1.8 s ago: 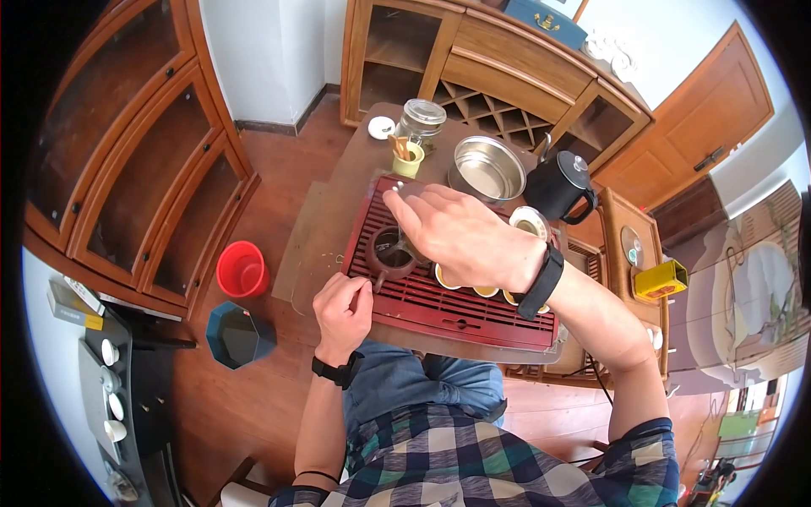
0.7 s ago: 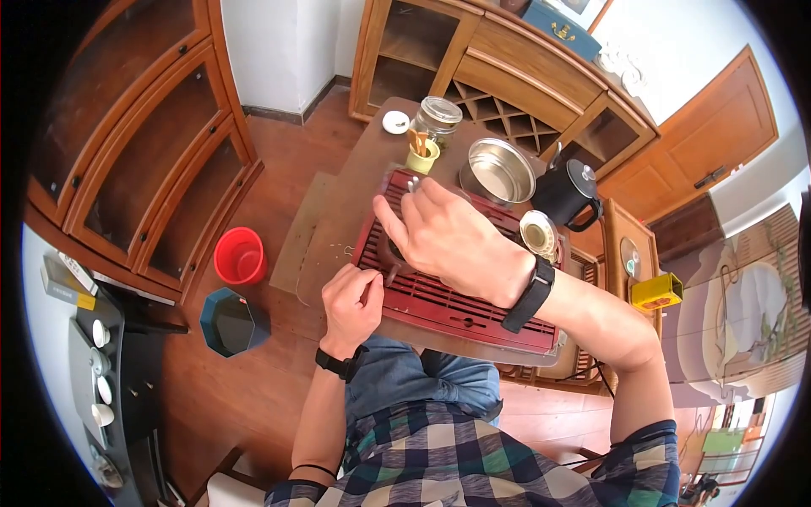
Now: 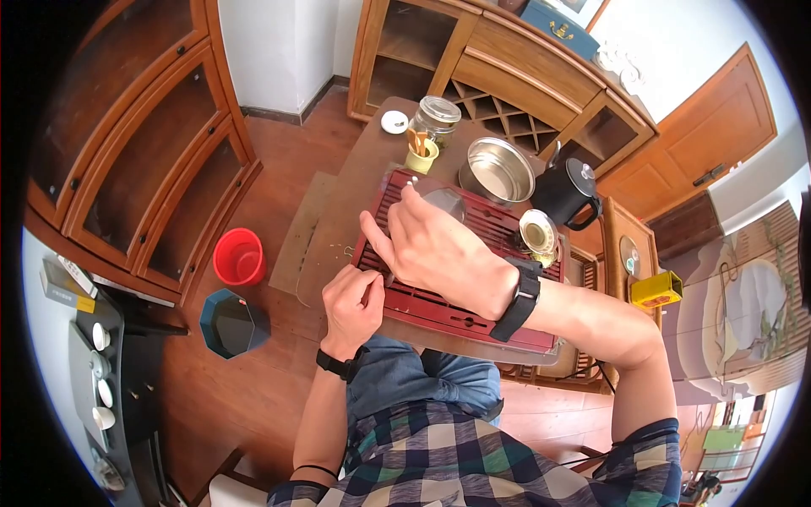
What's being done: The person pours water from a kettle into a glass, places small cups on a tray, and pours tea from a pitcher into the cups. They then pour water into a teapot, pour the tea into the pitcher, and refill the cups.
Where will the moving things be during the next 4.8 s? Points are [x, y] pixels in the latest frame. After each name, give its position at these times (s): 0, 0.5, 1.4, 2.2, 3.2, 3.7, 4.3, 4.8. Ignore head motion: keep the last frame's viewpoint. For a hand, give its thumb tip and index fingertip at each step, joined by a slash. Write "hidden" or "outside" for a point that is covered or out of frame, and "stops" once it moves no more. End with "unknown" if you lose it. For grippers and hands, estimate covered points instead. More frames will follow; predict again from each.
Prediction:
clear glass tea pitcher: [438, 210] [438, 208] [493, 196] [496, 205] [494, 212] stops
round glass tea strainer: [536, 233] [536, 233] hidden hidden [543, 233] [538, 232] [527, 206] [501, 205]
right hand: [413, 244]/[377, 212] [412, 243]/[377, 211] [500, 217]/[514, 153] [497, 230]/[523, 177] [540, 261]/[560, 205] [538, 253]/[556, 203] [530, 231]/[548, 171] [504, 229]/[520, 169]

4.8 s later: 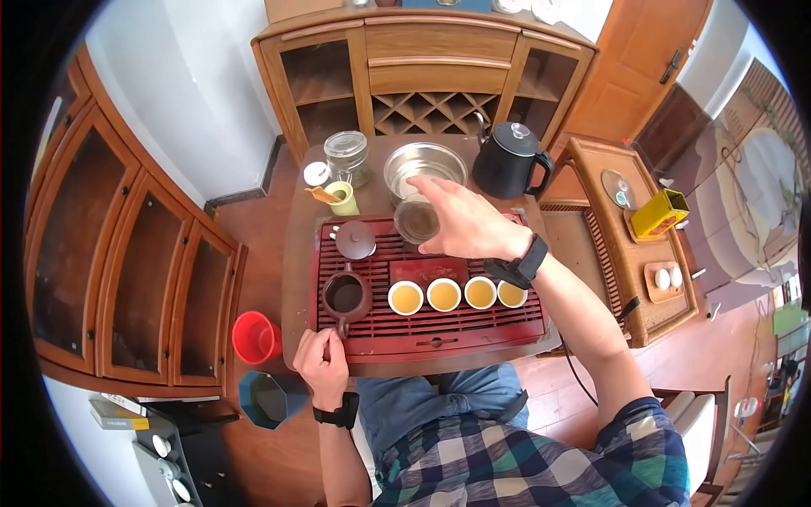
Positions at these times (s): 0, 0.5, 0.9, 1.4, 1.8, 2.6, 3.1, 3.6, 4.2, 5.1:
brown clay teapot lid: [355, 240] [355, 240] [355, 240] [355, 240] [355, 240] [359, 238] [361, 236] [329, 240] [350, 289] [353, 293]
left hand: [332, 334]/[332, 334] [332, 332]/[332, 333] [332, 333]/[334, 333] [326, 330]/[327, 332] [309, 275]/[309, 273] [356, 243]/[359, 230] [360, 240]/[362, 231] [344, 258]/[340, 248] [340, 293]/[339, 283] [335, 325]/[328, 320]
right hand: [427, 243]/[415, 178] [426, 248]/[416, 183] [475, 220]/[482, 166] [559, 279]/[553, 290] [562, 293]/[553, 311] [542, 304]/[541, 316] stops

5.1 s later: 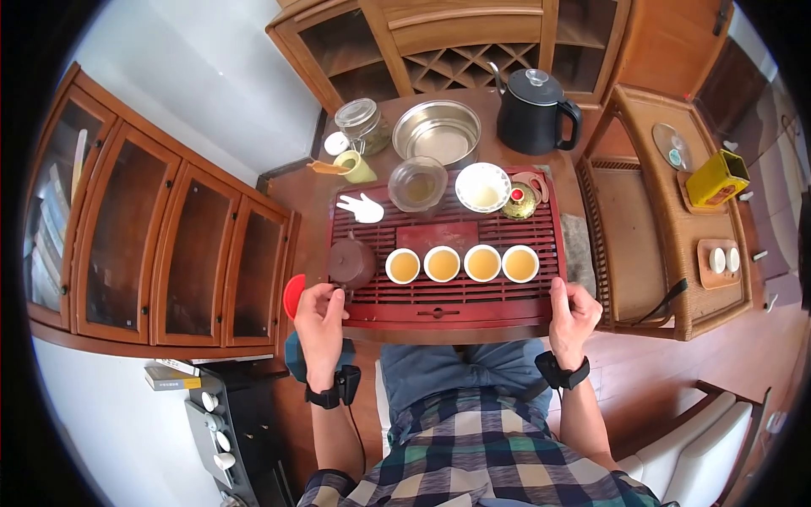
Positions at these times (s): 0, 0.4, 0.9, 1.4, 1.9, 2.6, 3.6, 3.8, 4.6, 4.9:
brown clay teapot lid: [347, 260] [347, 260] [347, 260] [333, 262] [412, 206] [458, 184] [467, 178] stops
brown clay teapot: [351, 264] [351, 264] [351, 264] [337, 264] [407, 216] [440, 197] [446, 192] stops
left hand: [336, 292]/[332, 287] [342, 288]/[341, 286] [334, 291]/[333, 293] [310, 290]/[305, 293] [371, 235]/[363, 236] [403, 198]/[394, 207] [417, 183]/[407, 189] [421, 184]/[412, 189] [422, 179]/[412, 184] [423, 176]/[414, 182]
right hand: [556, 280]/[556, 292] [555, 277]/[554, 291] [549, 275]/[547, 294] [548, 276]/[547, 294] [434, 274]/[445, 243] [436, 262]/[470, 188] [436, 252]/[474, 185] [436, 254]/[472, 187] [433, 257]/[472, 189] [430, 257]/[471, 187]

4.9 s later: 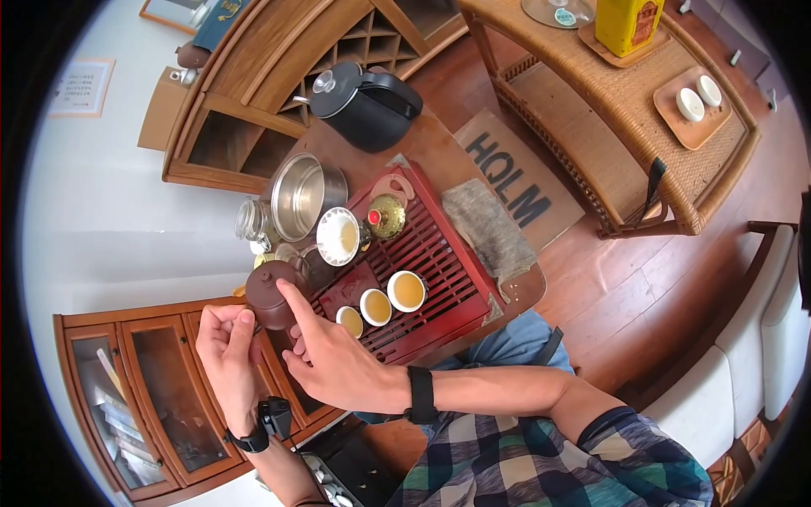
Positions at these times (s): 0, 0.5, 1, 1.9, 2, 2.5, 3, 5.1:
brown clay teapot lid: [269, 284] [267, 283] [263, 284] [260, 283] [260, 282] [258, 279] [256, 278] [257, 271]
brown clay teapot: [276, 294] [274, 295] [271, 296] [267, 294] [267, 293] [264, 291] [262, 291] [261, 284]
left hand: [243, 309]/[242, 316] [239, 308]/[238, 315] [235, 308]/[233, 316] [233, 304]/[232, 312] [232, 303]/[231, 311] [231, 301]/[229, 307] [228, 298]/[227, 306] [227, 291]/[226, 299]

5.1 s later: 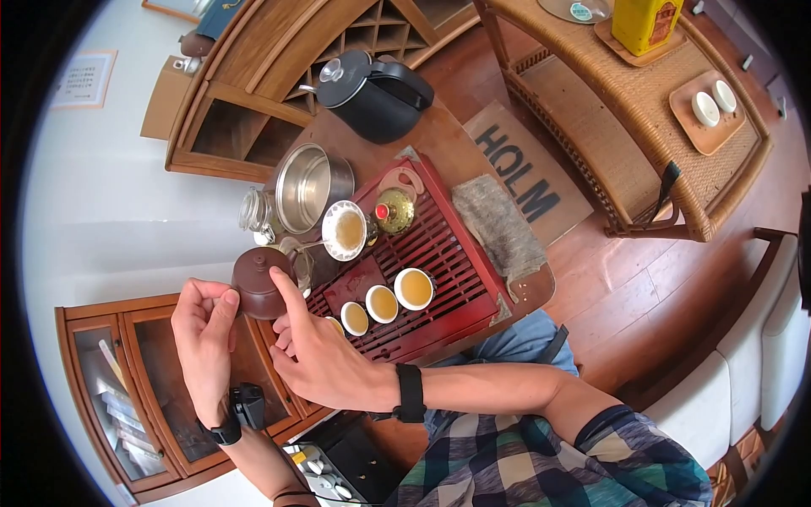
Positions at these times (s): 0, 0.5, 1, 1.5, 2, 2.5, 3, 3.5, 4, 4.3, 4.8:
brown clay teapot lid: [260, 269] [258, 268] [252, 264] [203, 311] [269, 370] [297, 346] stops
brown clay teapot: [265, 283] [264, 282] [260, 278] [217, 314] [273, 371] [302, 348] stops
left hand: [229, 289]/[229, 297] [228, 290]/[227, 298] [224, 292]/[223, 299] [200, 349]/[208, 351] [276, 390]/[281, 390] [306, 363]/[310, 364] [316, 361]/[319, 362] [318, 359]/[318, 360] [294, 399]/[283, 396] outside [253, 500]/[233, 494]

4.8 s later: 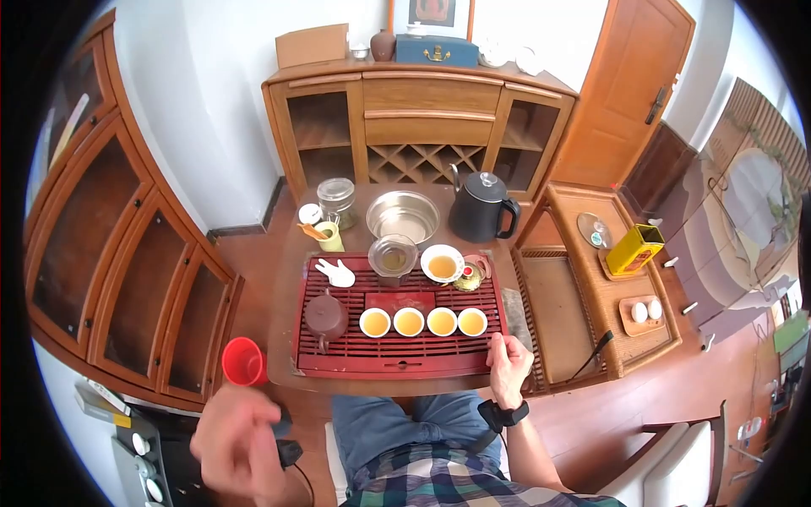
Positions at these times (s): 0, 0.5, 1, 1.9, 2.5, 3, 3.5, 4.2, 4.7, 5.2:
left hand: [259, 432]/[247, 402] [286, 340]/[291, 360] [293, 339]/[293, 361] stops
right hand: [497, 332]/[488, 344] [505, 318]/[503, 347] stops

